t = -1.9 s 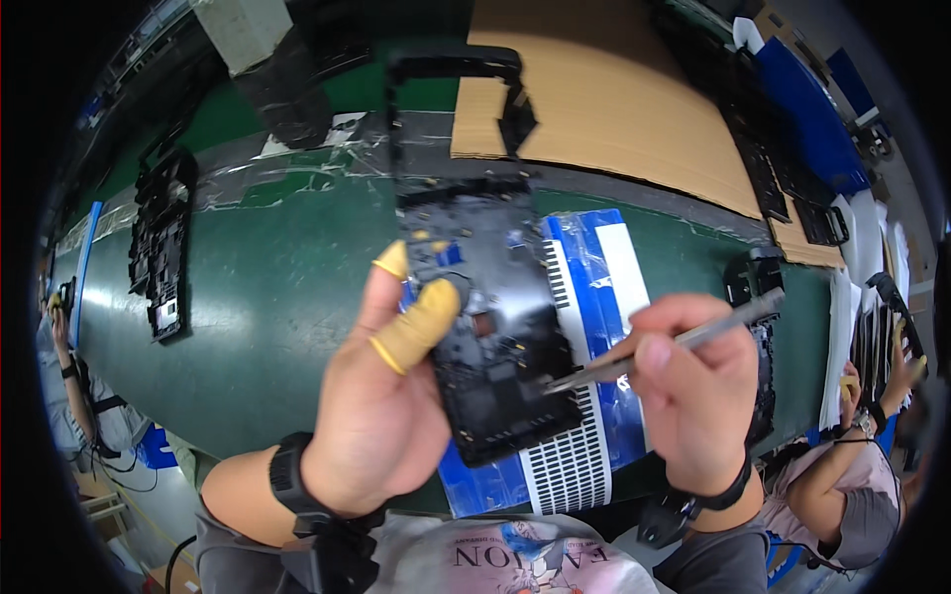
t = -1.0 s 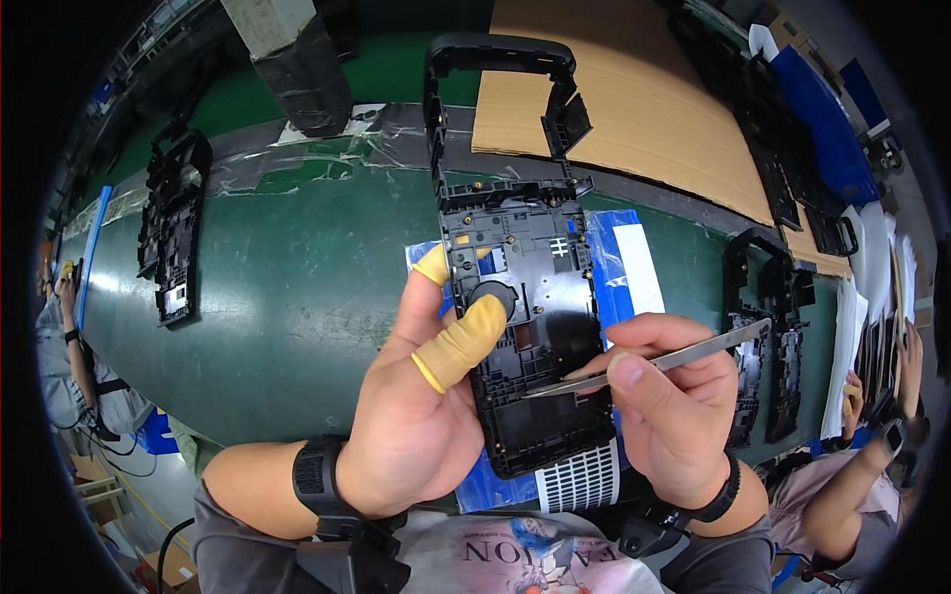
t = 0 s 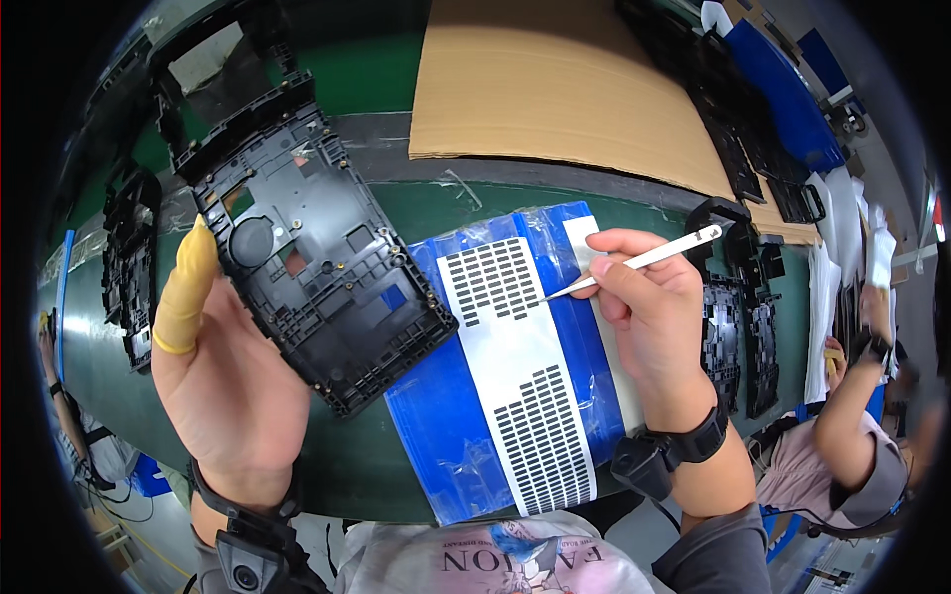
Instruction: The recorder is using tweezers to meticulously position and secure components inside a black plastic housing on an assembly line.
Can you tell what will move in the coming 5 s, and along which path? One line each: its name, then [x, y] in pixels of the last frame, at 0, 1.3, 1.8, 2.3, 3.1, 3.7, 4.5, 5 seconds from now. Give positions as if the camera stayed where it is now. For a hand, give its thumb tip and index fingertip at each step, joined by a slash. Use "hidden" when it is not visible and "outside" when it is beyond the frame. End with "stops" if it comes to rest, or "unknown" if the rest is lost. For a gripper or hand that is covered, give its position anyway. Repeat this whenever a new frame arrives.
metal tweezers: [632, 264] [617, 342] [614, 342] [616, 344] [829, 446] [815, 452] [631, 325] [632, 331]
black plastic housing: [285, 208] [485, 292] [483, 289] [482, 292] [293, 79] stops
black plastic housing: [719, 309] [719, 309] [719, 309] [719, 309] [719, 309] [699, 294] [375, 247] [348, 242]
left hand: [186, 261]/[237, 192] [427, 318]/[470, 255] [427, 319]/[465, 255] [418, 318]/[462, 259] [545, 37]/outside [708, 250]/[666, 249] [289, 290]/[344, 220] [291, 332]/[295, 233]
right hand: [601, 264]/[593, 240] [599, 341]/[588, 296] [592, 350]/[583, 300] [587, 345]/[580, 301] [847, 458]/[854, 430] [828, 451]/[839, 419] [590, 336]/[580, 310] [598, 339]/[590, 315]

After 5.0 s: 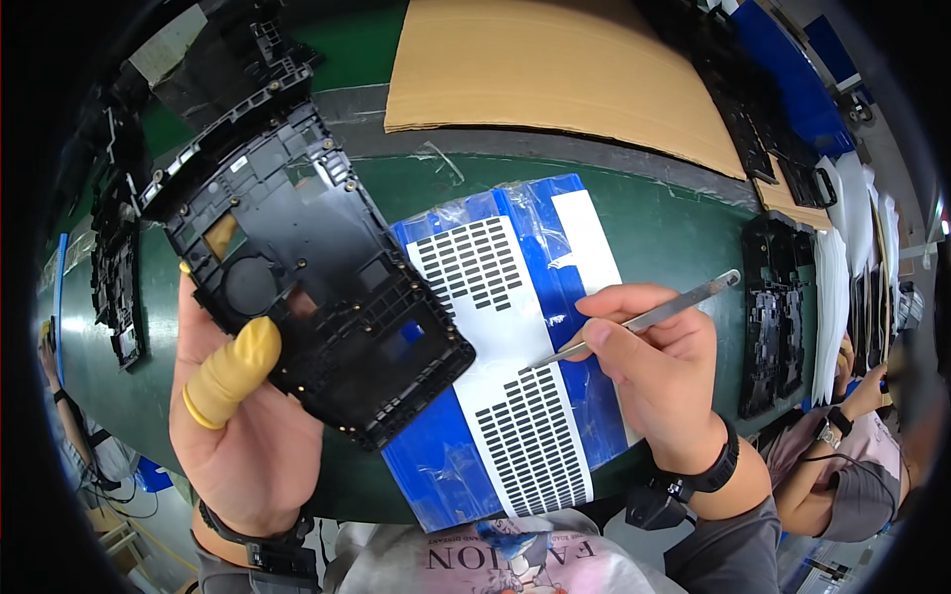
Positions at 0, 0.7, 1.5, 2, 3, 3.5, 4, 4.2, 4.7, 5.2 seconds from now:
metal tweezers: [636, 324] [586, 392] [580, 389] [584, 378] [668, 298] [690, 256] [656, 312] [619, 385] [586, 387] [585, 392]
black plastic housing: [291, 230] [408, 292] [408, 297] [416, 280] [431, 250] [451, 204] [397, 267] [423, 307] stops
left hand: [238, 338]/[244, 224] [341, 324]/[404, 263] [346, 329]/[409, 265] [447, 461]/[391, 255] [383, 242]/[432, 189] [420, 197]/[453, 159] [312, 269]/[409, 235] [328, 321]/[419, 273] [346, 339]/[420, 275] [329, 341]/[422, 277]
right hand: [597, 332]/[588, 305] [546, 406]/[530, 354] [546, 400]/[529, 349] [564, 385]/[551, 332] [651, 312]/[645, 286] [703, 262]/[686, 233] [629, 316]/[628, 249] [582, 389]/[580, 326] [551, 395]/[545, 334] [547, 398]/[542, 338]

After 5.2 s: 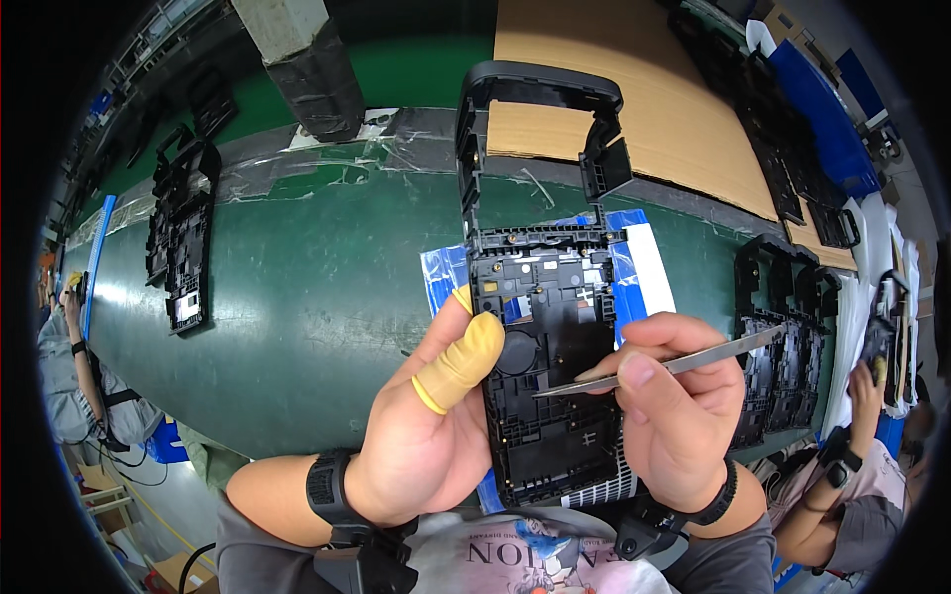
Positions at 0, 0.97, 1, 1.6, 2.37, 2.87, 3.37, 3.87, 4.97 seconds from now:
metal tweezers: [660, 368] [667, 405] [666, 405] [651, 386] [655, 389] [656, 384] [650, 385] [651, 383] [661, 380]
black plastic housing: [547, 297] [474, 291] [470, 289] [431, 301] [418, 311] [424, 320] [416, 319] [408, 317] [475, 348]
left hand: [483, 307]/[540, 274] [539, 368]/[501, 253] [537, 366]/[501, 252] [498, 331]/[502, 249] stops
right hand: [632, 372]/[631, 327] [643, 411]/[644, 368] [640, 411]/[640, 368] [626, 395]/[625, 358] [626, 395]/[627, 359] [639, 390]/[631, 348] [636, 390]/[627, 351] [635, 383]/[627, 345] [642, 382]/[634, 339]

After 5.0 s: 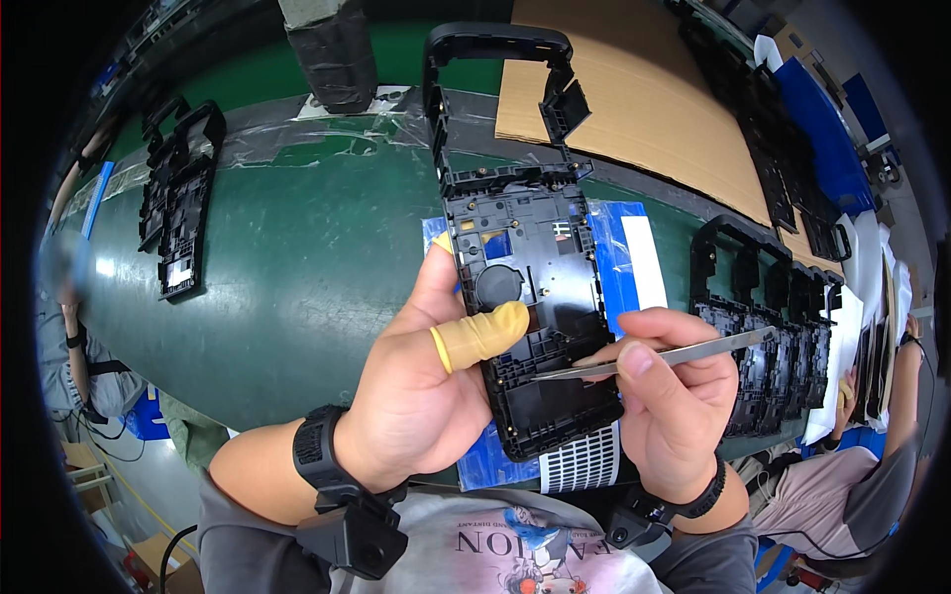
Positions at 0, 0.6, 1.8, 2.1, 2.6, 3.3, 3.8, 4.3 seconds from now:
metal tweezers: [657, 359] [703, 314] [794, 493] [796, 483] [662, 287] [643, 290] [659, 341] [647, 336]
black plastic housing: [522, 252] [566, 237] [615, 26] [615, 26] hidden hidden hidden hidden
black plastic housing: [718, 315] [718, 315] [767, 322] [794, 294] [505, 186] [428, 150] [546, 225] [529, 229]
left hand: [526, 307]/[524, 222] [529, 360]/[524, 213] [705, 317]/[686, 331] [715, 250]/[707, 266] [407, 179]/[403, 125] [337, 154]/[376, 125] [493, 243]/[506, 203] [488, 250]/[505, 209]
right hand: [638, 360]/[631, 318] [701, 307]/[686, 272] [803, 491]/[805, 467] [802, 479]/[805, 455] [636, 284]/[633, 266] [615, 290]/[612, 267] [630, 343]/[627, 297] [616, 336]/[614, 301]

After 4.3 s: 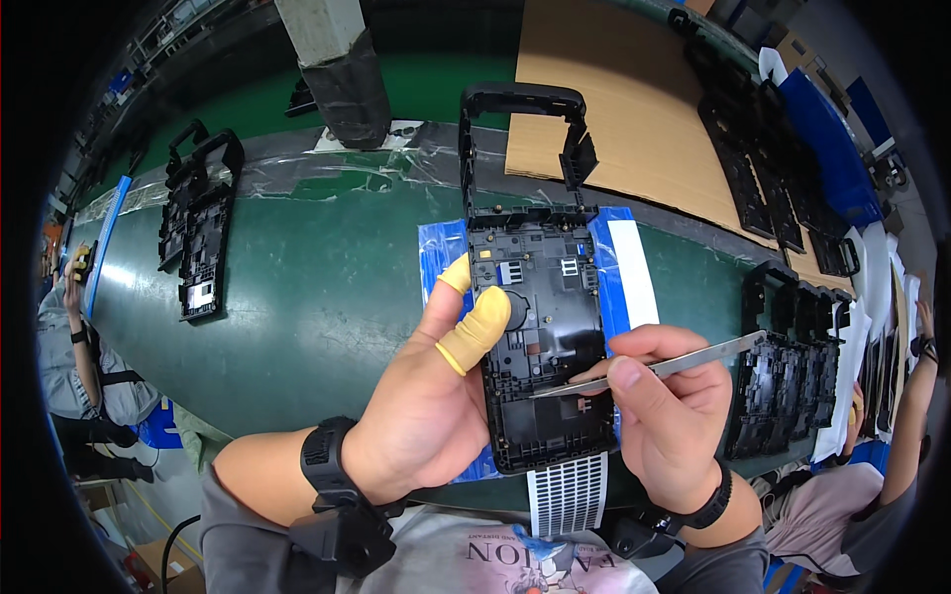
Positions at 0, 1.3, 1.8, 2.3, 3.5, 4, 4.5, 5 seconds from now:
metal tweezers: [649, 371] [658, 330] [661, 332] [664, 372] [660, 367] [661, 368] [791, 320] [752, 318]
black plastic housing: [536, 285] [435, 180] [454, 215] [575, 310] hidden [567, 306] [544, 67] [425, 30]
left hand: [500, 294]/[517, 251] [352, 216]/[389, 138] [388, 212]/[412, 167] [519, 318]/[536, 267] unknown
right hand: [621, 371]/[619, 338] [627, 332]/[624, 309] [641, 334]/[634, 308] [647, 374]/[647, 332] [642, 369]/[639, 331] [639, 368]/[635, 330] [791, 306]/[784, 277] [742, 303]/[739, 279]

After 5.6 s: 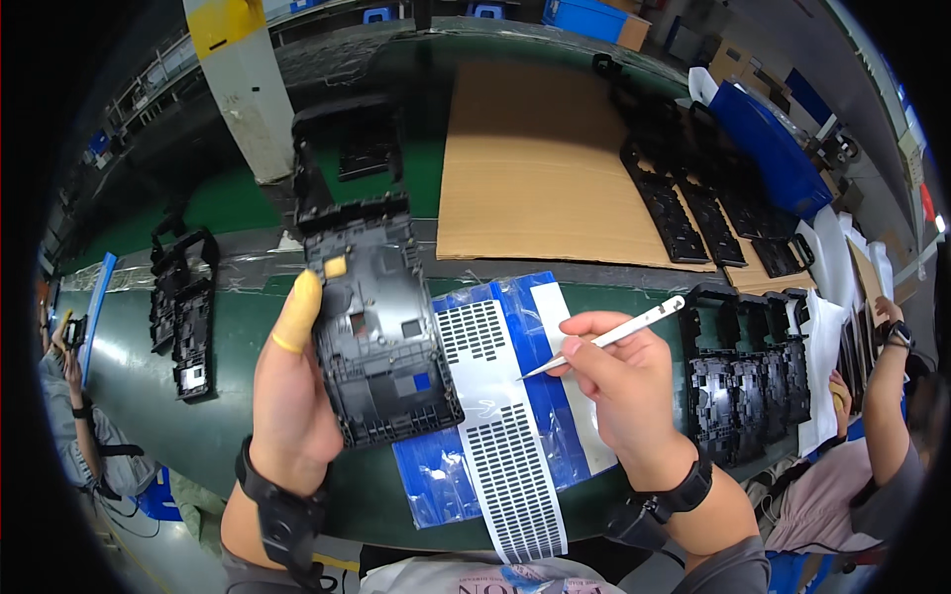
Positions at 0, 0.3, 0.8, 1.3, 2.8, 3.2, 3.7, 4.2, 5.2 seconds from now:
metal tweezers: [605, 339] [576, 319] [581, 323] [572, 400] hidden [567, 398] [569, 399] [585, 319] [606, 368]
black plastic housing: [371, 282] [330, 278] [359, 285] [446, 341] [442, 335] [450, 332] [459, 329] [334, 253] [403, 328]
left hand: [308, 278]/[359, 264] [286, 295]/[331, 270] [356, 306]/[378, 278] [440, 368]/[462, 336] [430, 376]/[455, 336] unknown
right hand: [574, 343]/[569, 327] [553, 319]/[550, 303] [557, 326]/[550, 308] [547, 406]/[542, 374] unknown

